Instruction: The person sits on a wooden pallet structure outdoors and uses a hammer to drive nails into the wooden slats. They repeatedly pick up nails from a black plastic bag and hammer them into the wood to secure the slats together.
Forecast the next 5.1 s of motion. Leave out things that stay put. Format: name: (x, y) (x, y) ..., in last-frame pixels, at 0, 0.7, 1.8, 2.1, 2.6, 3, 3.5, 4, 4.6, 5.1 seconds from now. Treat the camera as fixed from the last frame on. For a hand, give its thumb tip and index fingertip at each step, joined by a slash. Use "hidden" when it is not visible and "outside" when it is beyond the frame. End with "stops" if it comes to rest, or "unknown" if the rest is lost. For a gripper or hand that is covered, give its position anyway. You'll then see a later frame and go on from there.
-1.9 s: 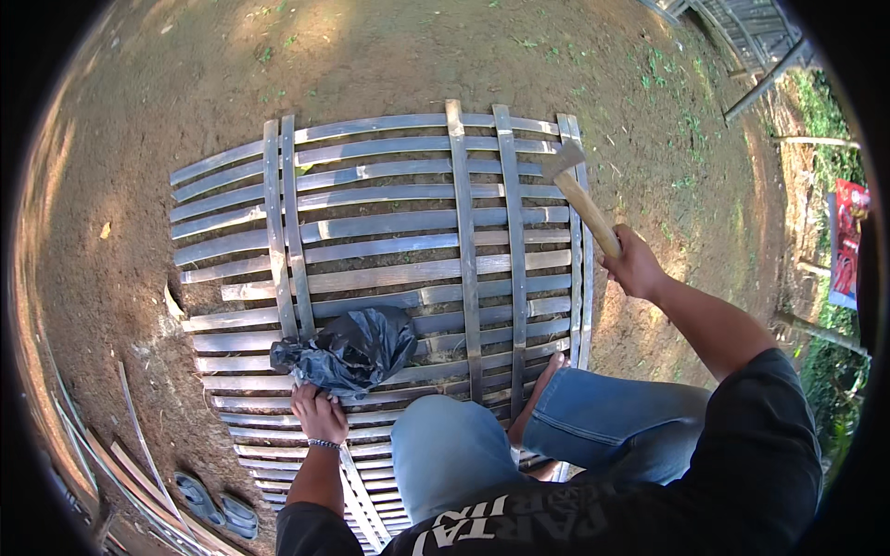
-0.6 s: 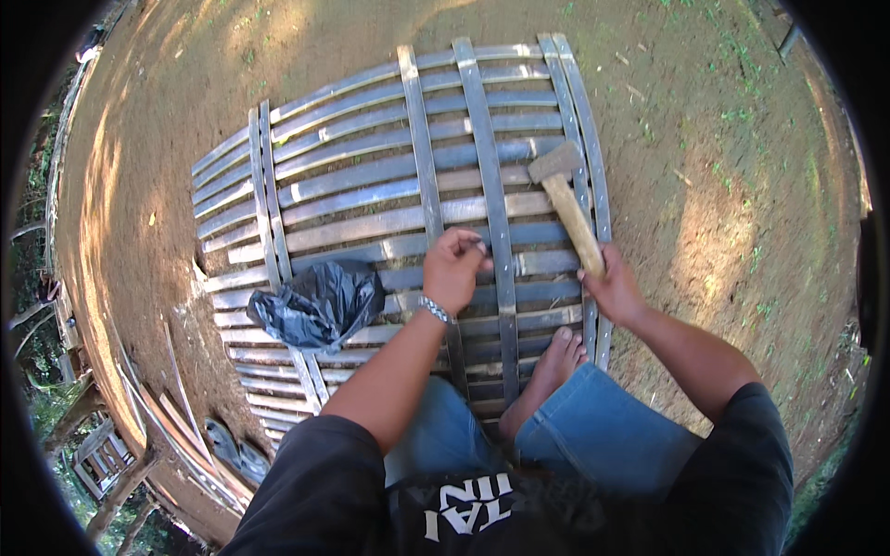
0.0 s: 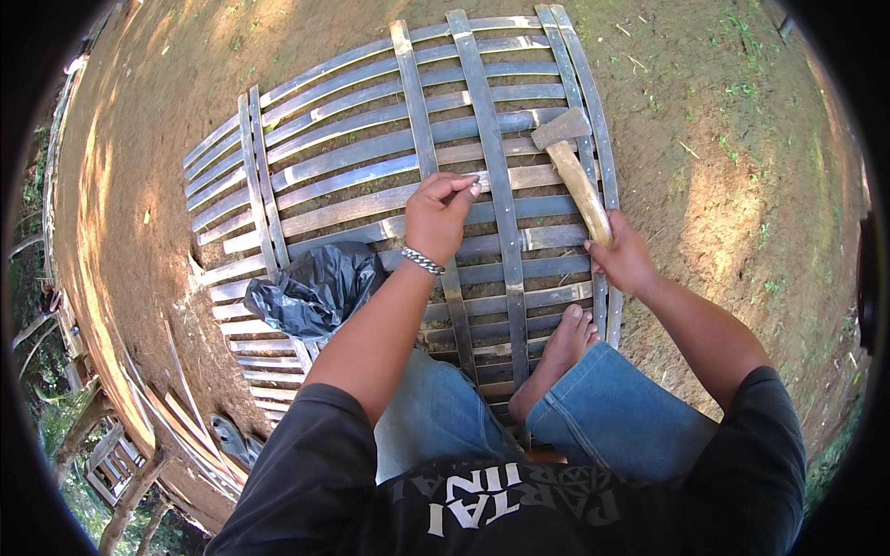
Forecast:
wooden-handled hatchet: (573, 174) (574, 180) (566, 188) (555, 201) (561, 200) (568, 194) (557, 207) (574, 188) (578, 208) (600, 189)
small metal nail: (476, 182) (503, 182) (504, 182) (504, 182) (506, 183) (506, 181) (505, 184) (506, 183) hidden hidden
left hand: (474, 189)/(471, 181) (500, 182)/(497, 180) (500, 183)/(498, 186) (500, 183)/(497, 188) (499, 184)/(498, 188) (501, 186)/(497, 189) (500, 186)/(497, 188) (500, 188)/(498, 186) (539, 117)/(538, 81) (536, 115)/(538, 81)
right hand: (589, 245)/(597, 224) (590, 248)/(599, 226) (593, 245)/(595, 218) (593, 249)/(594, 221) (598, 252)/(594, 220) (603, 246)/(597, 216) (605, 251)/(599, 222) (610, 242)/(605, 213) (607, 256)/(601, 225) (616, 243)/(607, 211)

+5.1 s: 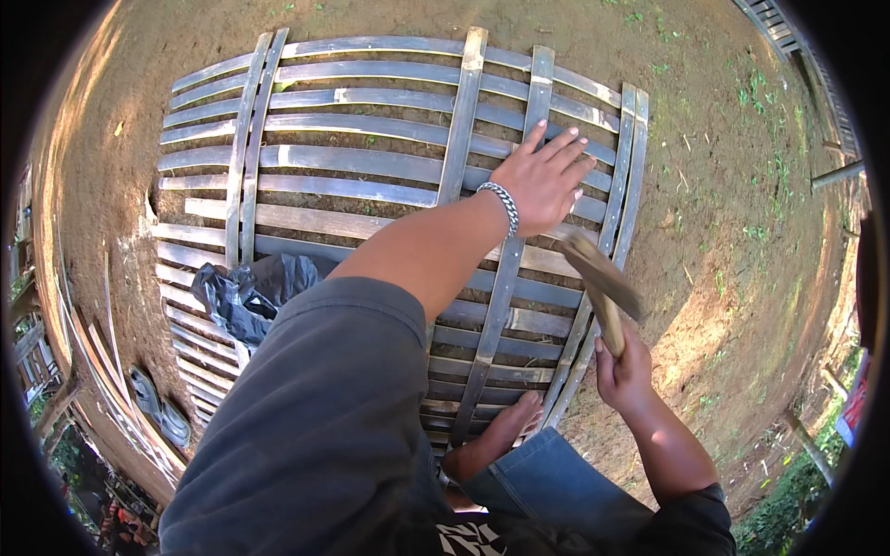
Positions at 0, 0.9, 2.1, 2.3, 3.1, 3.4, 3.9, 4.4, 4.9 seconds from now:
wooden-handled hatchet: (604, 296) (563, 297) (621, 337) (571, 278) (567, 307) (579, 321) (601, 315) (630, 352) (584, 350)
black plastic bag: (254, 295) (254, 295) (254, 295) (254, 295) (254, 295) (254, 295) (254, 295) (283, 294) (296, 279)
right hand: (595, 350)/(601, 321) (583, 344)/(586, 316) (598, 338)/(599, 314) (597, 333)/(598, 307) (595, 337)/(592, 316) (592, 346)/(591, 321) (627, 367)/(629, 338) (611, 402)/(624, 384) (583, 410)/(596, 385)

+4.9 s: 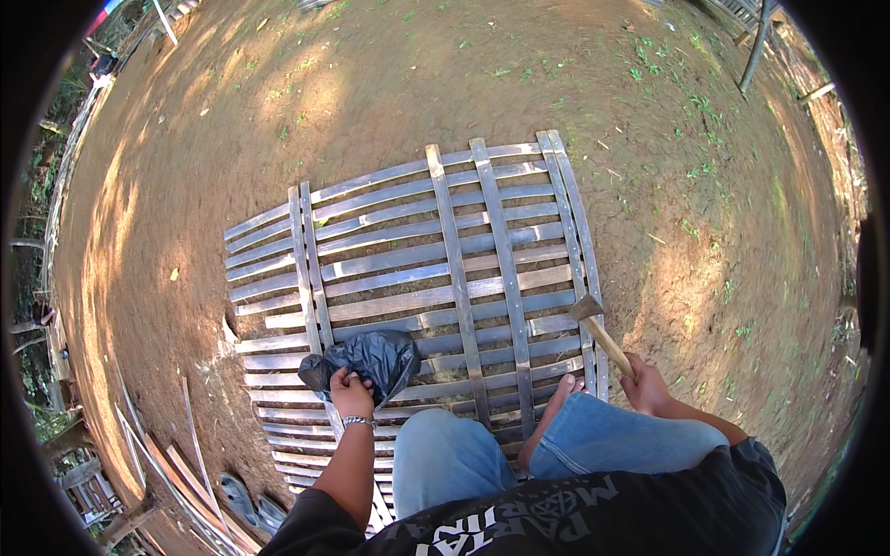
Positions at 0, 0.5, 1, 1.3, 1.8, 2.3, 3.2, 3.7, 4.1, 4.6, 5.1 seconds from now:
wooden-handled hatchet: (601, 334) (601, 327) (596, 337) (598, 336) (599, 339) (606, 343) (616, 364) (615, 328) (571, 286) (567, 271) (565, 285)
small metal nail: hidden hidden hidden hidden hidden (441, 325) (506, 262) (513, 270) hidden hidden hidden
left hand: (354, 372)/(350, 366) (364, 375)/(359, 365) (372, 375)/(367, 374) (367, 376)/(361, 376) (351, 373)/(348, 369) (441, 331)/(441, 319) (506, 264)/(500, 264) (509, 270)/(506, 271) (512, 277)/(509, 276) (509, 264)/(506, 265) (506, 263)/(504, 267)
right hand: (622, 378)/(623, 356) (616, 375)/(619, 352) (616, 382)/(617, 361) (616, 381)/(617, 360) (613, 384)/(616, 363) (618, 388)/(622, 368) (624, 408)/(629, 390) (630, 374)/(633, 351) (589, 339)/(587, 319) (565, 323)/(569, 319) (575, 335)/(576, 308)

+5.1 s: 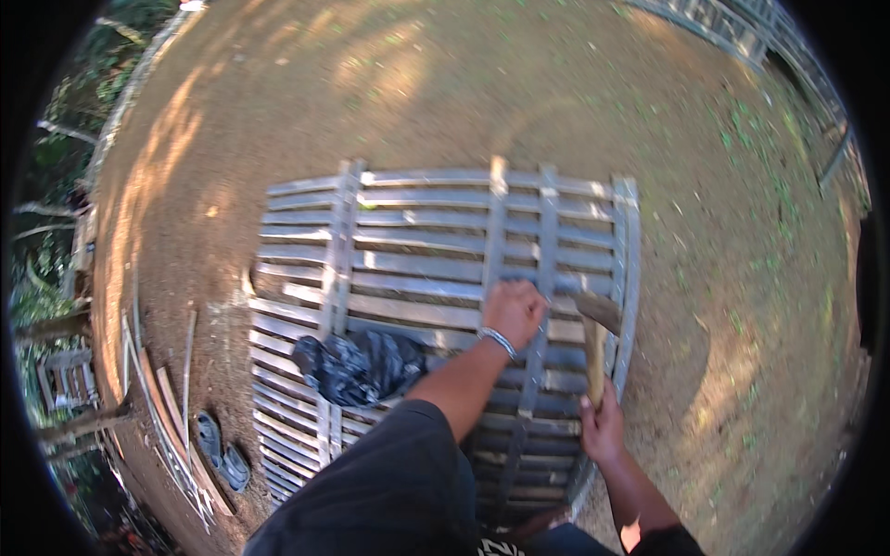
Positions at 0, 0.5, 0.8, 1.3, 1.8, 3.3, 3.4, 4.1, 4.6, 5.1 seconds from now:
wooden-handled hatchet: (595, 346) (568, 337) (569, 337) (589, 337) (601, 341) (571, 338) (576, 336) (578, 336) (644, 391) (567, 341)
left hand: (544, 304)/(540, 308) (541, 305)/(538, 304) (542, 305)/(538, 305) (545, 304)/(539, 305) (536, 305)/(536, 293) (583, 245)/(589, 216) (583, 244)/(589, 215) unknown

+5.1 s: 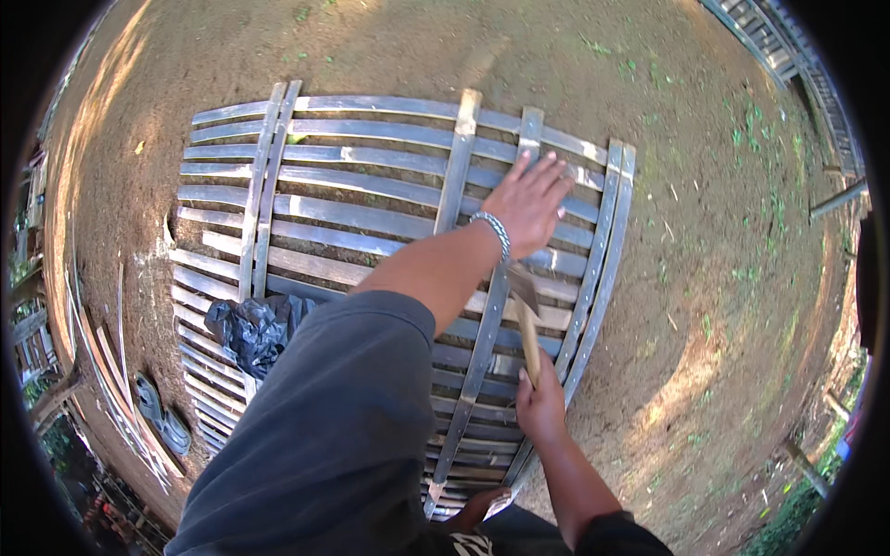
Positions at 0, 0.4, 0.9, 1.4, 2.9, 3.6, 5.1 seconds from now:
wooden-handled hatchet: (526, 318) (586, 341) (550, 324) (581, 353) (585, 379) (590, 378) (580, 373)
black plastic bag: (256, 329) (256, 329) (256, 329) (256, 329) (288, 321) (288, 323) (283, 340)
left hand: (561, 210)/(571, 177) (562, 211)/(572, 175) (565, 204)/(574, 168) (520, 188)/(515, 146) (291, 330)/(281, 318) (297, 338)/(293, 331) (440, 278)/(435, 269)
right hand: (529, 379)/(541, 353) (545, 374)/(556, 353) (532, 379)/(546, 352) (567, 413)/(584, 386) (563, 427)/(581, 404) (560, 427)/(575, 406) (551, 426)/(566, 403)

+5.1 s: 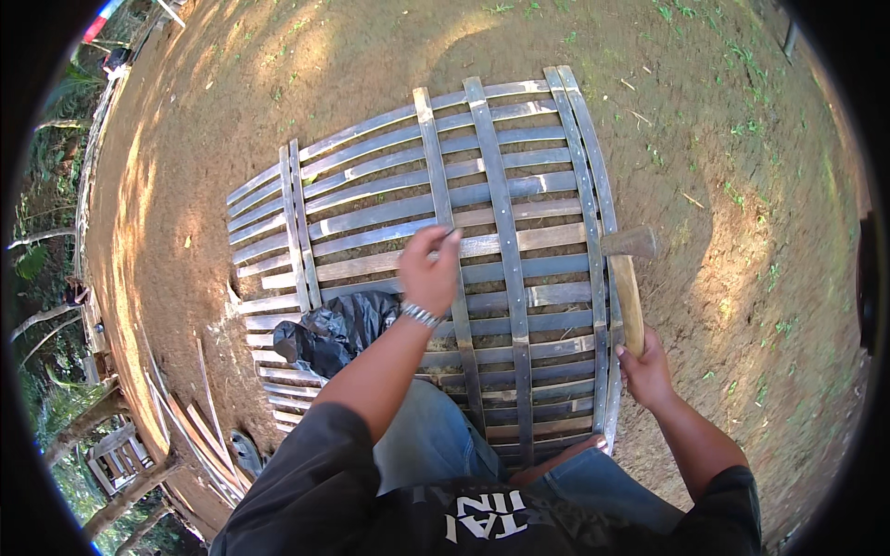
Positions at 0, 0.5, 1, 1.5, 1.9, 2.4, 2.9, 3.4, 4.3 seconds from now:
wooden-handled hatchet: (627, 288) (617, 299) (566, 230) (551, 214) (566, 202) (547, 215) (575, 197) (593, 225) (553, 221)
small metal nail: (456, 232) (506, 190) (507, 192) (508, 194) (510, 192) (509, 195) (509, 190) hidden hidden
left hand: (452, 237)/(447, 232) (503, 190)/(498, 190) (503, 196)/(501, 196) (508, 199)/(504, 197) (508, 200)/(505, 198) (508, 200)/(506, 198) (508, 201)/(502, 194) (520, 123)/(520, 95) unknown
right hand: (619, 351)/(627, 324) (606, 365)/(613, 338) (585, 293)/(588, 263) (582, 269)/(578, 235) (582, 259)/(579, 223) (579, 267)/(577, 234) (593, 259)/(595, 227) (599, 289)/(604, 257) (584, 273)/(583, 244)

